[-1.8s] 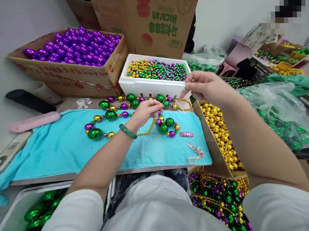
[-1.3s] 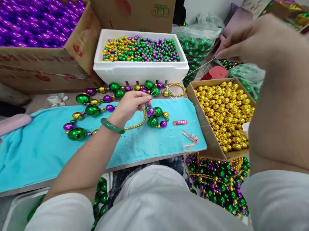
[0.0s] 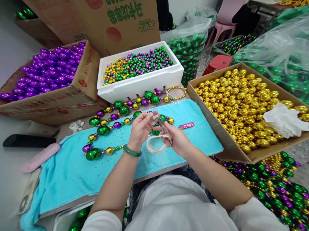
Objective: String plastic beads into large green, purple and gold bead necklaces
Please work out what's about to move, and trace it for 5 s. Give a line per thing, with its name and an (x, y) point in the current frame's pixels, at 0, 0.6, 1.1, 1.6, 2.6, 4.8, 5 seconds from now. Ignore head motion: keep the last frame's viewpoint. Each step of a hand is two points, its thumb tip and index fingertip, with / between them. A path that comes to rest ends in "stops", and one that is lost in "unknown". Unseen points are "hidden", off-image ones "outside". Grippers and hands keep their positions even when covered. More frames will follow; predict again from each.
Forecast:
green, purple and gold bead necklace: (117, 125) (117, 125) (121, 126) (118, 125) (116, 125) (88, 139) (104, 135)
small scissors with pale handles: (160, 137) (166, 136) (205, 137) stops
left hand: (152, 117)/(150, 118) (154, 120)/(151, 121) (153, 121)/(151, 122) (148, 121)/(146, 123) (141, 118)/(139, 119) (11, 127)/(21, 125) (101, 131)/(102, 134)
right hand: (162, 121)/(155, 130) (168, 117)/(164, 125) (186, 127)/(183, 121) (189, 114)/(187, 114) (144, 123)/(141, 121) (165, 69)/(163, 72) (142, 128)/(141, 129)

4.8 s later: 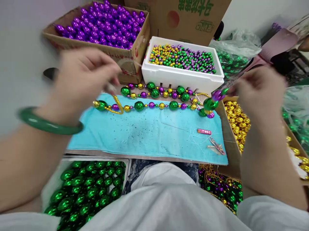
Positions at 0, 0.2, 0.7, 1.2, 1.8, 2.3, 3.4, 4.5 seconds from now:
left hand: (118, 70)/(119, 71) (154, 104)/(153, 106) (171, 118)/(171, 120) (163, 123)/(167, 123) (162, 122)/(165, 123) (162, 121)/(159, 125) (157, 118)/(162, 116) (159, 119)/(166, 117)
right hand: (241, 81)/(236, 81) (185, 116)/(185, 117) (173, 119)/(172, 121) (171, 118)/(171, 120) (167, 124)/(167, 126) (163, 121)/(162, 122) (162, 121)/(162, 122) (163, 118)/(166, 119)

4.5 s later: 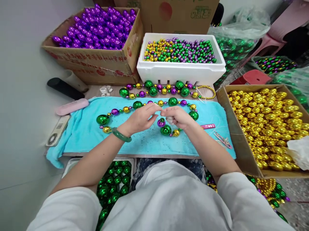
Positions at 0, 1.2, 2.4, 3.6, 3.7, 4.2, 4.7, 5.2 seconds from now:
left hand: (156, 116)/(162, 113) (155, 117)/(154, 120) (153, 116)/(152, 119) (158, 122)/(155, 126) (159, 123)/(156, 127) (164, 126)/(160, 129) (165, 128)/(164, 130) (168, 132)/(170, 134)
right hand: (159, 115)/(163, 115) (155, 113)/(152, 113) (167, 116)/(170, 119) (167, 118)/(174, 117) (168, 117)/(175, 117) (171, 117)/(177, 117) (170, 119)/(176, 118) (168, 116)/(174, 116)

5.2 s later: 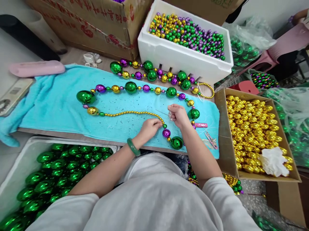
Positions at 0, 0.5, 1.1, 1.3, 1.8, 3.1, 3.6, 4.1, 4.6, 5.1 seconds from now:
left hand: (162, 124)/(163, 127) (163, 124)/(162, 127) (161, 126)/(157, 127) (159, 130)/(156, 129) (157, 128)/(156, 130) (156, 122)/(157, 124) (155, 123)/(157, 126) (150, 124)/(153, 128) (150, 124)/(150, 126) (148, 120)/(146, 123)
right hand: (166, 107)/(172, 108) (167, 108)/(173, 109) (143, 141)/(141, 140) (142, 141)/(142, 141) (160, 122)/(159, 123) (158, 127)/(159, 127) (160, 110)/(167, 113) (161, 110)/(167, 112) (170, 114)/(173, 118) (172, 112)/(174, 114)

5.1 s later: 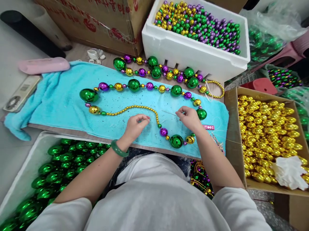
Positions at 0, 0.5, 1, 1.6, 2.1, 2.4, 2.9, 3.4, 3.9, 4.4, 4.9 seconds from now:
left hand: (150, 120)/(148, 123) (161, 119)/(160, 116) (161, 119)/(162, 117) (160, 117)/(159, 117) (160, 117)/(158, 116) (158, 119)/(158, 118) (158, 118)/(162, 114) (145, 123)/(147, 125) (153, 115)/(152, 115) (158, 114)/(157, 116) (160, 116)/(160, 108)
right hand: (176, 113)/(178, 115) (168, 117)/(168, 118) (161, 115)/(160, 116) (163, 114)/(162, 115) (160, 122)/(159, 123) (163, 115)/(160, 115) (158, 120)/(159, 120) (175, 121)/(175, 122) (170, 117)/(173, 117) (161, 113)/(166, 114) (166, 115)/(166, 112)

